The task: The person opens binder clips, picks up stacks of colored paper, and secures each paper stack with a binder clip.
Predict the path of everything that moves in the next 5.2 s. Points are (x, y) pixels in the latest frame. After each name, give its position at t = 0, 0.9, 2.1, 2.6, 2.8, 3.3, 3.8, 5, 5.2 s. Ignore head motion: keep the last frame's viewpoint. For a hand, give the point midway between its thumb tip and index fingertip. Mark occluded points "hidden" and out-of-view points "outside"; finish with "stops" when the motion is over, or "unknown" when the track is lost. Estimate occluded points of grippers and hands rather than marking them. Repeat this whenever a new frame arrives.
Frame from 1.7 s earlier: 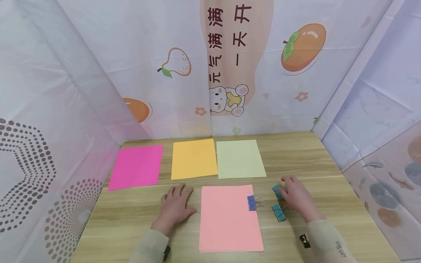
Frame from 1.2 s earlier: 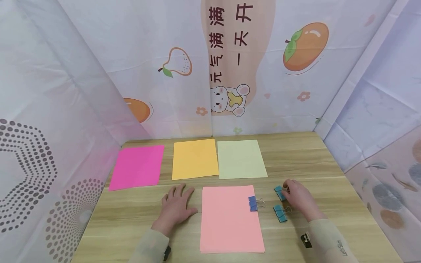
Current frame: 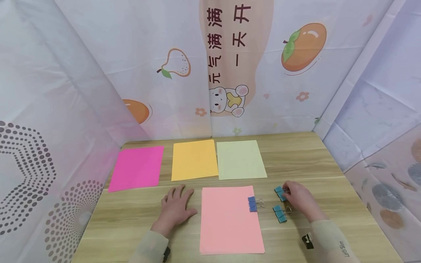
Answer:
teal binder clip: (280, 194) (275, 193) (271, 190) (270, 190) (270, 190) (270, 190) (268, 192) stops
right hand: (284, 195) (280, 196) (276, 197) (275, 198) (275, 198) (273, 198) (272, 200) (274, 195) (273, 196)

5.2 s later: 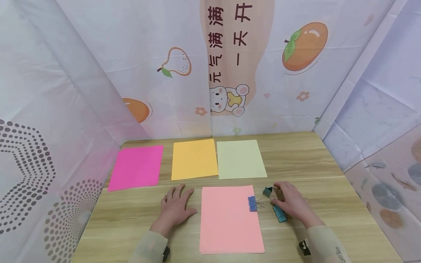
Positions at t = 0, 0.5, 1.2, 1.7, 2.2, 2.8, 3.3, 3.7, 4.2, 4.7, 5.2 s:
left hand: (192, 202) (192, 202) (193, 201) (193, 202) (192, 202) (193, 202) (192, 201) (192, 201) (197, 182) (218, 168) (229, 164)

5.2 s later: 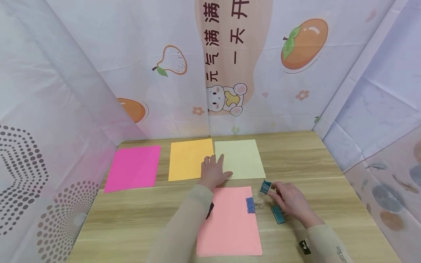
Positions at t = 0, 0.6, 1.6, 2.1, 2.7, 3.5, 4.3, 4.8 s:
light green paper stack: (239, 159) (239, 159) (239, 159) (240, 159) (245, 157) (248, 157) (244, 162) (244, 164)
left hand: (226, 165) (230, 172) (231, 167) (231, 166) (230, 164) (232, 171) (227, 170) (220, 172)

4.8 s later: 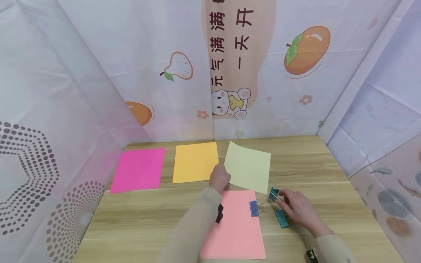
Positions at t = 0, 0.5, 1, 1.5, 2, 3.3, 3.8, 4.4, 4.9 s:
teal binder clip: (274, 194) (275, 194) (274, 193) (273, 191) (273, 189) (276, 177) stops
light green paper stack: (247, 167) (247, 165) (243, 161) (240, 157) (238, 160) (242, 170) (243, 173) (243, 173) (242, 177)
left hand: (224, 174) (225, 175) (220, 174) (216, 171) (214, 173) (217, 180) stops
right hand: (278, 201) (279, 201) (279, 199) (279, 196) (279, 194) (281, 182) stops

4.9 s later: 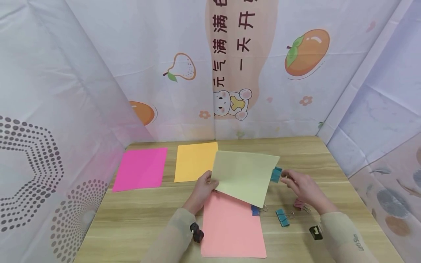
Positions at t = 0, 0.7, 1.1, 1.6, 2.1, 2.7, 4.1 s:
teal binder clip: (276, 175) (274, 175) (272, 176) (272, 175) (272, 173) (271, 168) (269, 160)
light green paper stack: (243, 176) (244, 176) (246, 176) (246, 176) (246, 174) (245, 173) (251, 168)
left hand: (217, 180) (217, 181) (219, 182) (218, 184) (219, 184) (220, 185) (233, 177)
right hand: (282, 181) (281, 179) (278, 179) (277, 179) (276, 176) (279, 169) (279, 177)

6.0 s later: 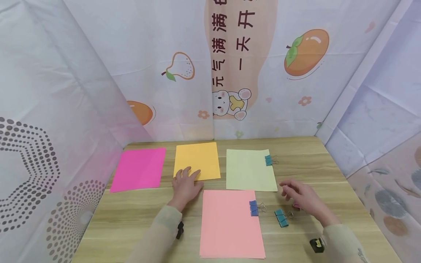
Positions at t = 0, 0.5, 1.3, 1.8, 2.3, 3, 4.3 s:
right hand: (282, 188) (283, 192) (283, 200) (281, 204) (281, 207) (281, 210) (283, 216)

